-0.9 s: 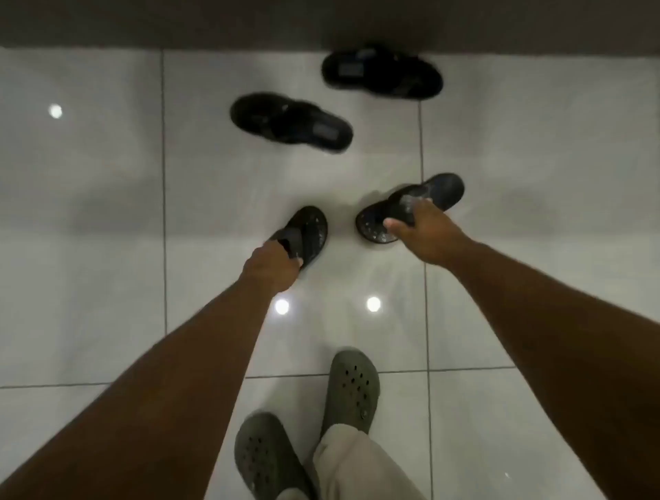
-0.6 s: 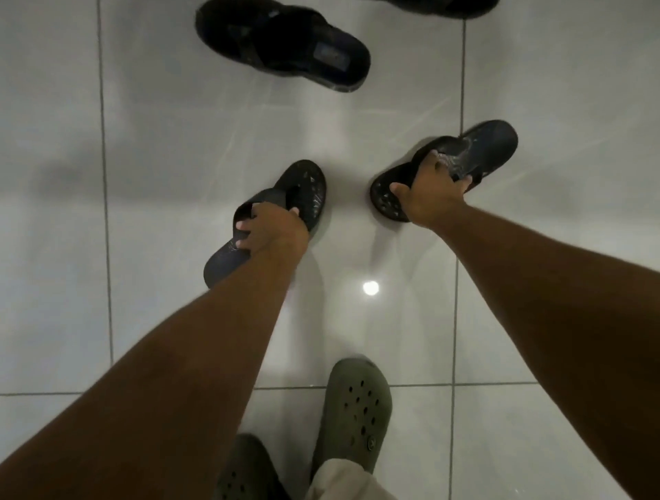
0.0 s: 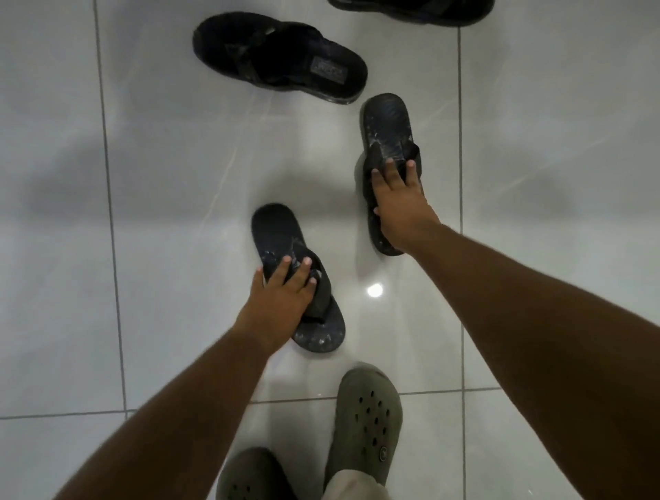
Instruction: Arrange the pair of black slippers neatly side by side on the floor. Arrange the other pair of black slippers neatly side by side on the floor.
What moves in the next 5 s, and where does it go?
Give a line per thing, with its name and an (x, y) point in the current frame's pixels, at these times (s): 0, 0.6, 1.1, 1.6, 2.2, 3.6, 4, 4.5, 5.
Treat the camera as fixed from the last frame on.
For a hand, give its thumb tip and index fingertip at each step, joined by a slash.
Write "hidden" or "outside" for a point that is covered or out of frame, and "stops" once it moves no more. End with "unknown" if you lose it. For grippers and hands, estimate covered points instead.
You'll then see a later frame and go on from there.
black flip-flop with white pattern: (298, 278) (321, 297) (364, 280) (309, 315) (293, 292) (369, 268) (365, 265) stops
black flip-flop with white pattern: (391, 173) (374, 154) (283, 133) (351, 158) (388, 153) (420, 265) stops
black slipper with gray label: (280, 57) (280, 57) (280, 57) (280, 57) (280, 57) (280, 57) (280, 57) (130, 7) (184, 65)
black slipper with gray label: (415, 9) (415, 9) (415, 9) (415, 9) (415, 9) (415, 9) (415, 9) outside (305, 47)
left hand: (296, 311)/(315, 268) (354, 214)/(385, 174) (277, 184)/(295, 155) (346, 177)/(372, 149) (303, 335)/(317, 272) (396, 297)/(380, 232) (243, 116)/(209, 37) (127, 56)/(159, 5) (208, 71)/(184, 51)
right hand: (383, 216)/(378, 166) (330, 329)/(333, 287) (369, 320)/(382, 294) (350, 281)/(359, 249) (371, 184)/(383, 160) (409, 289)/(422, 247) (373, 89)/(421, 21) (397, 34)/outside (277, 98)/(309, 49)

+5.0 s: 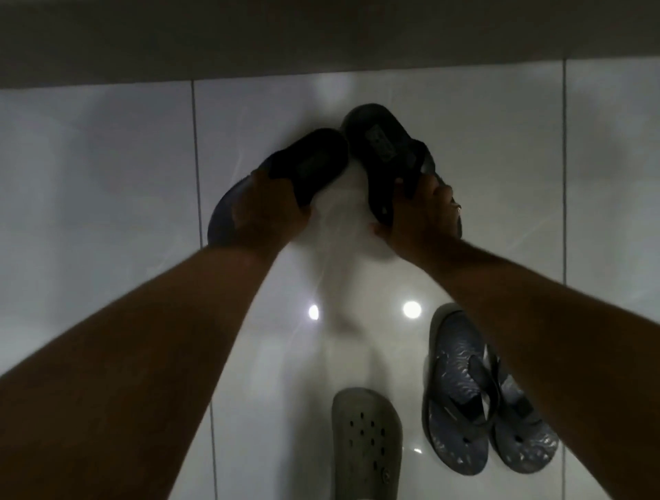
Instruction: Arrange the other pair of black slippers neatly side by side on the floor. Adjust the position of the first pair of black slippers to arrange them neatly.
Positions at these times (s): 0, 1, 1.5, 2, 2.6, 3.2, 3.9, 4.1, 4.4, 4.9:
black flip-flop with white pattern: (459, 390) (459, 390) (459, 390) (459, 390) (459, 390) (459, 390) (481, 382) (554, 397) (647, 391) (649, 396)
black flip-flop with white pattern: (519, 412) (519, 412) (519, 412) (519, 412) (519, 401) (519, 390) (518, 351) (573, 352) (657, 353) outside
black slipper with gray label: (276, 188) (269, 393) (265, 400) (145, 400) (65, 424) outside hidden hidden hidden hidden
black slipper with gray label: (402, 175) (341, 400) (339, 419) (207, 421) (118, 447) (131, 485) hidden hidden hidden hidden
left hand: (306, 205)/(280, 182) (293, 423)/(280, 403) (296, 423)/(274, 377) (178, 417)/(170, 380) (115, 437)/(97, 395) (378, 488)/(358, 407) (487, 436)/(486, 384) (574, 457)/(564, 412) outside outside
right hand: (371, 225)/(405, 173) (331, 419)/(340, 380) (339, 438)/(355, 382) (230, 406)/(246, 384) (158, 420)/(167, 384) (469, 465)/(490, 405) (534, 426)/(537, 381) (614, 431)/(608, 385) outside outside

